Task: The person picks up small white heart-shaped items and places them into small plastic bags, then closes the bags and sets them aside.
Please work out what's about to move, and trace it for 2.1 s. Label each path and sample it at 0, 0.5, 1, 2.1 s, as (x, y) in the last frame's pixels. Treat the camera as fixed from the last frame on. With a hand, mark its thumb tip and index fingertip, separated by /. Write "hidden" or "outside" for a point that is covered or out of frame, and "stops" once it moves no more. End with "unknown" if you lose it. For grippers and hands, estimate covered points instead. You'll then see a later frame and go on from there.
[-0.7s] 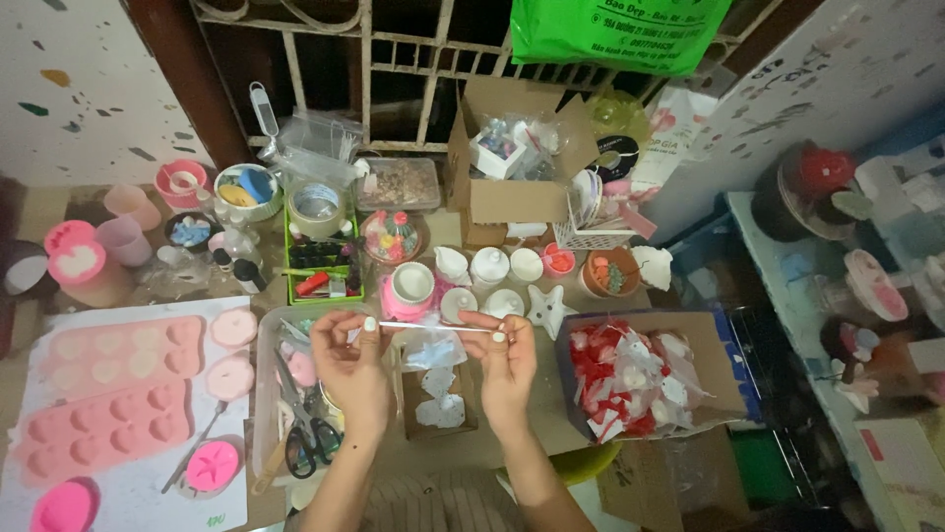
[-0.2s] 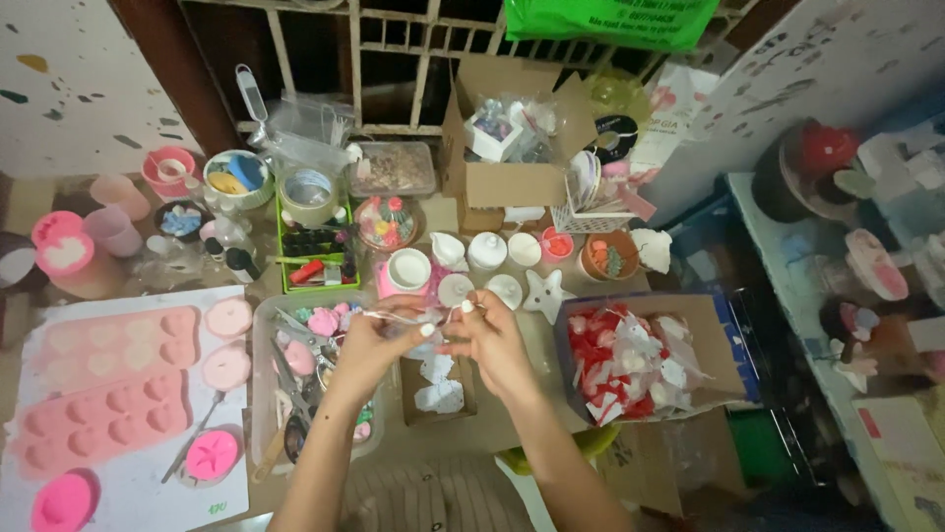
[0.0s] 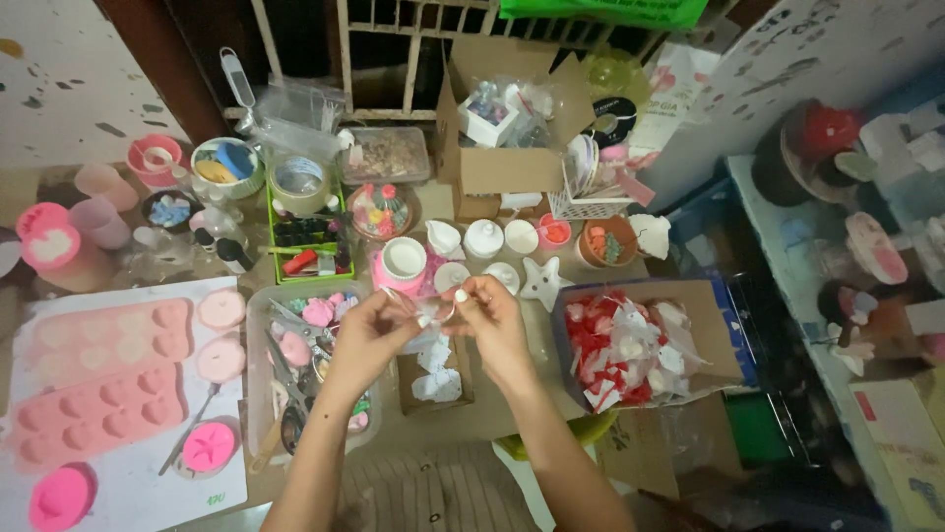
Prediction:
small clear plastic bag tied with pink ribbon: (424, 327) (398, 378) (380, 368) (383, 370)
flat white heart-shaped piece: (434, 356) (434, 356) (433, 352) (440, 330)
left hand: (417, 326)/(411, 315) (417, 322)/(421, 318) (379, 311)/(384, 307) (398, 321)/(403, 313)
right hand: (460, 293)/(458, 293) (434, 316)/(433, 309) (427, 364)/(443, 342) (450, 322)/(450, 309)

